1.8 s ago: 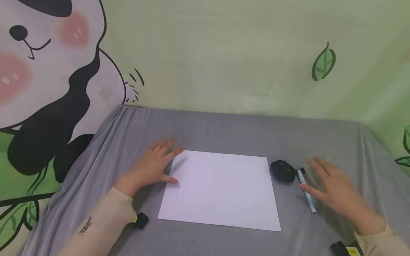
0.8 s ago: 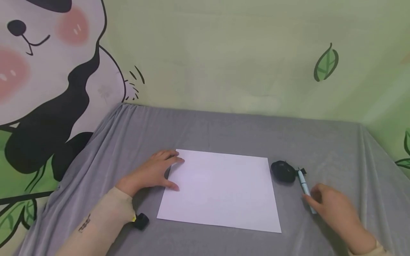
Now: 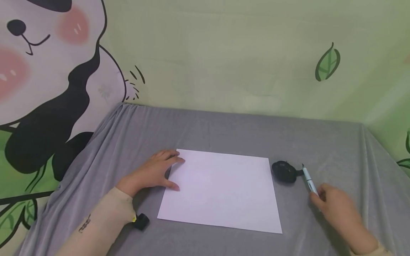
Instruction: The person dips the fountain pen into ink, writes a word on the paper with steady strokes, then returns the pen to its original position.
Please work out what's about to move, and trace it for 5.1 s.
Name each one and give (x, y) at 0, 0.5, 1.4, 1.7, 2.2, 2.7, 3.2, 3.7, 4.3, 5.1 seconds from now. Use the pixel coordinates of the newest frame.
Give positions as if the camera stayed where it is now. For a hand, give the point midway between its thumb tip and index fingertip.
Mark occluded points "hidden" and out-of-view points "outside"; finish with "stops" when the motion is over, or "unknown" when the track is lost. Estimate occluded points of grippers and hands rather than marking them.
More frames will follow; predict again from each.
light blue fountain pen: (311, 185) (321, 172) (329, 155) (332, 155) (323, 158) (313, 162) (310, 164) (307, 166) (304, 169) (304, 170)
right hand: (303, 191) (315, 175) (318, 154) (322, 150) (310, 151) (302, 156) (297, 159) (293, 160) (287, 165) (285, 167)

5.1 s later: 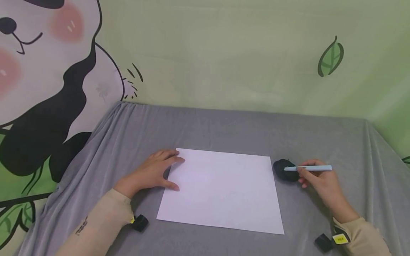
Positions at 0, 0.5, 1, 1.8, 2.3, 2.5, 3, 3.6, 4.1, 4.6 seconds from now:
light blue fountain pen: (306, 169) (306, 168) (305, 168) (307, 168) (313, 162) (312, 159) (306, 152) (288, 148) (270, 153) (255, 158)
right hand: (287, 166) (288, 165) (288, 166) (286, 164) (292, 159) (291, 156) (284, 150) (265, 145) (248, 151) (235, 157)

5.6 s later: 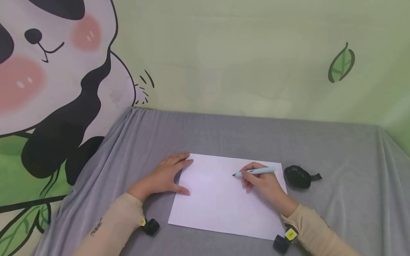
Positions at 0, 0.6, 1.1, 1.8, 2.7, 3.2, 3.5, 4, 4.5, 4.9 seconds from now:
light blue fountain pen: (254, 172) (254, 173) (255, 173) (256, 173) (258, 173) (260, 173) (260, 173) (262, 173) (264, 172) (266, 172)
right hand: (235, 170) (236, 171) (237, 171) (238, 171) (240, 170) (242, 170) (243, 170) (245, 170) stops

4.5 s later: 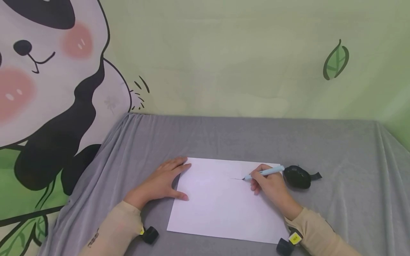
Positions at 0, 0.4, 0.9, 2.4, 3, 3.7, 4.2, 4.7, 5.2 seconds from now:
right hand: (246, 171) (247, 171) (249, 170) (253, 170) (253, 167) (242, 170) stops

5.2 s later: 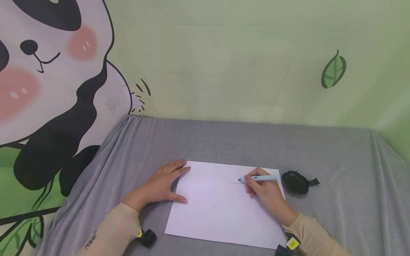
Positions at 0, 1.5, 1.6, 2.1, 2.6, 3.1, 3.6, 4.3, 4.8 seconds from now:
light blue fountain pen: (259, 178) (258, 180) (258, 180) (258, 181) (256, 183) (255, 184) (254, 185) stops
right hand: (239, 175) (240, 177) (240, 178) (239, 179) (239, 180) (238, 182) (237, 183) stops

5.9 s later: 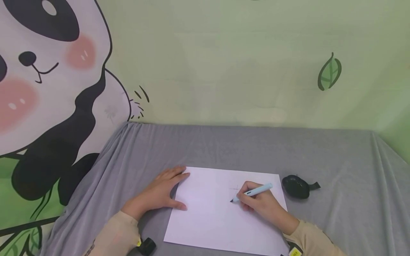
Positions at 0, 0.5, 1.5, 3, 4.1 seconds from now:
light blue fountain pen: (251, 193) (255, 189) (258, 185) (263, 188) (269, 192)
right hand: (233, 191) (236, 186) (239, 182) (244, 185) (250, 189)

